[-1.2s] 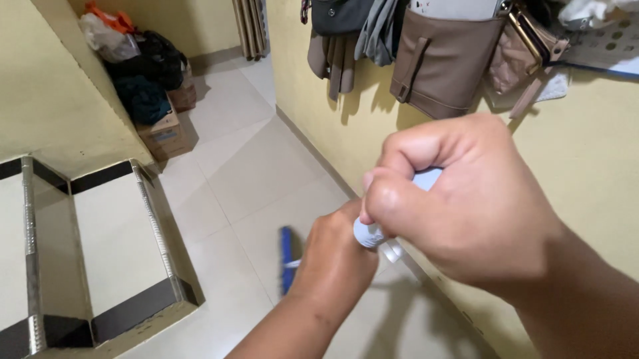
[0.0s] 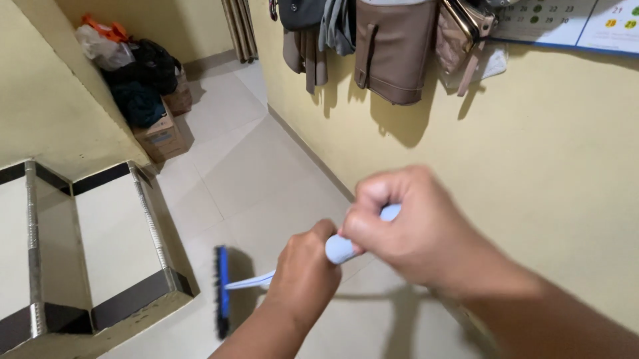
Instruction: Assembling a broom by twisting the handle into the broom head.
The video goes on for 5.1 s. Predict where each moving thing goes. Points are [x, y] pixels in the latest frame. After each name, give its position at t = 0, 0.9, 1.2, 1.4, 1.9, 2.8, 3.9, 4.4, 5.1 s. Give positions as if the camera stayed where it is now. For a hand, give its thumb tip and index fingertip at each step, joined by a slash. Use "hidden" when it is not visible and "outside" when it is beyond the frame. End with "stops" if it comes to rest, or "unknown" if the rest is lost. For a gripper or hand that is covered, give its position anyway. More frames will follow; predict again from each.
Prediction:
blue broom with pale blue handle and black bristles: [300, 267] outside outside outside outside outside outside outside [428, 350]
left hand: [329, 252]/[334, 240] outside outside outside outside outside outside [345, 340]/[348, 337] [433, 320]/[436, 307]
right hand: [349, 222]/[365, 243] outside outside outside outside outside outside outside [484, 343]/outside

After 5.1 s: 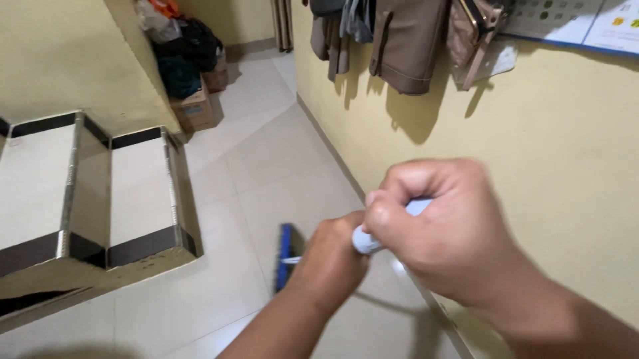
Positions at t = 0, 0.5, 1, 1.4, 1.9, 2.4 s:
blue broom with pale blue handle and black bristles: [349, 242] [321, 262] [326, 213] [226, 232] [225, 176] [182, 200]
left hand: [370, 240]/[377, 233] [390, 255]/[394, 253] [342, 209]/[352, 202] [264, 225]/[270, 221] [290, 183]/[293, 177] [219, 198]/[229, 195]
right hand: [370, 207]/[384, 237] [344, 248]/[384, 252] [306, 163]/[326, 198] [242, 195]/[258, 212] [189, 177]/[208, 183] [197, 155]/[201, 173]

